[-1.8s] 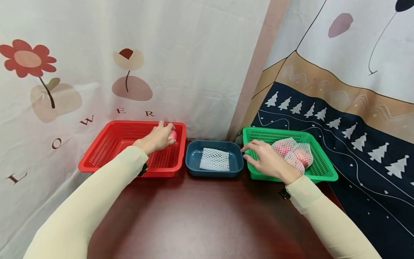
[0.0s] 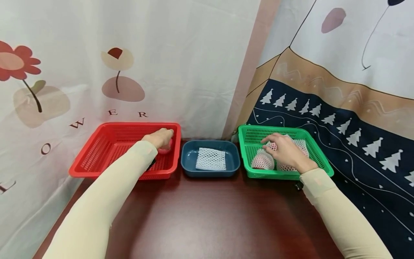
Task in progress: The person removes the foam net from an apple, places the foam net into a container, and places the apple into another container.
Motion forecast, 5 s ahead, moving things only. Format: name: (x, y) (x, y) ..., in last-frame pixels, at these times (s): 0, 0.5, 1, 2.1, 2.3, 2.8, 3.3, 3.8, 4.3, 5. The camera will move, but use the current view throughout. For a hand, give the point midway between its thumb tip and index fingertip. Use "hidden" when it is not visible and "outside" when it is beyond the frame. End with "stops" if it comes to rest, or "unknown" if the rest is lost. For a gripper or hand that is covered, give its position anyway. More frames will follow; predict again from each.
white foam net: (273, 145) (273, 145) (273, 145) (273, 145) (273, 145) (273, 145) (273, 145) (273, 145) (265, 150) (269, 151)
left hand: (164, 144) (162, 140) (165, 138) (191, 147) (198, 150) (218, 156) (232, 161) (242, 161) (246, 159) (246, 158)
right hand: (257, 146) (259, 145) (260, 144) (265, 143) (265, 143) (266, 143) (265, 144) (263, 145) (267, 147) (269, 148)

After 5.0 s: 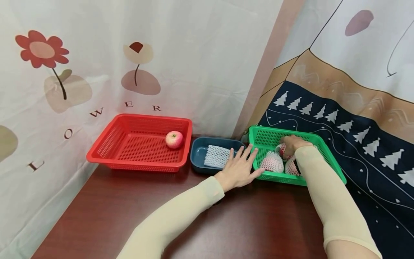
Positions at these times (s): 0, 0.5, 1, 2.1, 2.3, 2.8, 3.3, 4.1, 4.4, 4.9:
red apple: (284, 150) (284, 150) (285, 149) (279, 142) (278, 141) (274, 139) (267, 139) (254, 148) (250, 152) (242, 160)
white foam net: (283, 150) (283, 150) (284, 149) (279, 142) (278, 141) (274, 139) (268, 139) (255, 148) (251, 152) (243, 160)
right hand: (280, 150) (282, 151) (282, 150) (273, 143) (272, 142) (267, 140) (260, 139) (246, 146) (243, 150) (234, 159)

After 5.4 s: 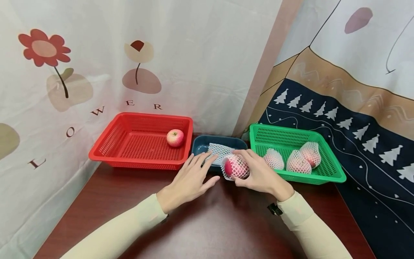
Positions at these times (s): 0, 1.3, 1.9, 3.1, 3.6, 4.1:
red apple: (236, 166) (224, 185) (221, 187) stops
white foam net: (237, 166) (225, 185) (222, 187) stops
left hand: (212, 167) (203, 182) (202, 188) (202, 189) (203, 187) (206, 185)
right hand: (227, 166) (214, 185) (211, 187) (213, 190) (212, 188) (210, 187)

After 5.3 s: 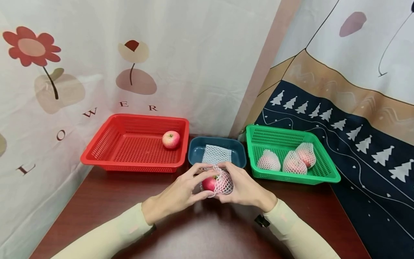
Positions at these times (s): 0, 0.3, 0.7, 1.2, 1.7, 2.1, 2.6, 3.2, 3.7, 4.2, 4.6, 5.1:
red apple: (215, 182) (214, 181) (213, 177) (213, 172) (211, 168) (210, 168) (210, 168) (208, 168) (207, 166) (205, 165) (203, 164) (198, 163)
white foam net: (223, 182) (223, 181) (225, 177) (226, 171) (227, 167) (227, 166) (226, 166) (225, 167) (225, 167) (226, 166) (227, 165) (227, 160)
left hand: (211, 185) (212, 186) (214, 182) (215, 176) (213, 171) (212, 170) (212, 170) (210, 170) (209, 169) (205, 167) (201, 165) (197, 165)
right hand: (209, 182) (209, 181) (211, 177) (212, 171) (213, 168) (215, 168) (215, 168) (218, 167) (219, 164) (222, 163) (226, 160) (226, 154)

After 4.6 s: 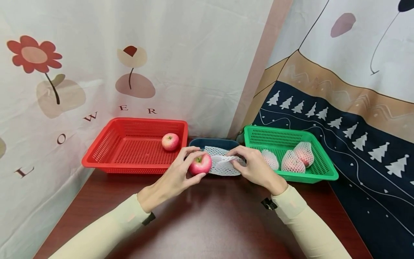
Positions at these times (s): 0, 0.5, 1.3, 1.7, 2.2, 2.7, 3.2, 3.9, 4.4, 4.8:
red apple: (201, 164) (196, 163) (194, 163) (192, 163) (193, 163) (194, 164) (194, 164) (190, 161) (186, 156) (181, 152)
white foam net: (224, 164) (224, 159) (217, 154) (213, 152) (211, 155) (212, 158) stops
left hand: (199, 165) (195, 165) (195, 166) (194, 166) (194, 166) (196, 167) (196, 166) (192, 162) (187, 158) (181, 153)
right hand: (223, 160) (224, 154) (217, 145) (212, 144) (210, 153) (206, 160) (210, 163) (211, 159) stops

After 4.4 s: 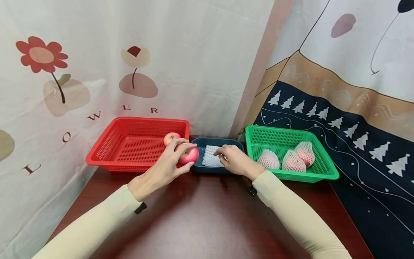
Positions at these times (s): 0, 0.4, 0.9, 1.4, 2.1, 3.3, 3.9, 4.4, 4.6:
red apple: (188, 155) (183, 150) (175, 143) (166, 138) (157, 132) (154, 132) (155, 138) stops
left hand: (189, 156) (183, 152) (175, 144) (165, 138) (157, 131) (152, 133) (154, 137) stops
right hand: (211, 156) (213, 156) (218, 155) (224, 152) (235, 148) (251, 145) (258, 145) stops

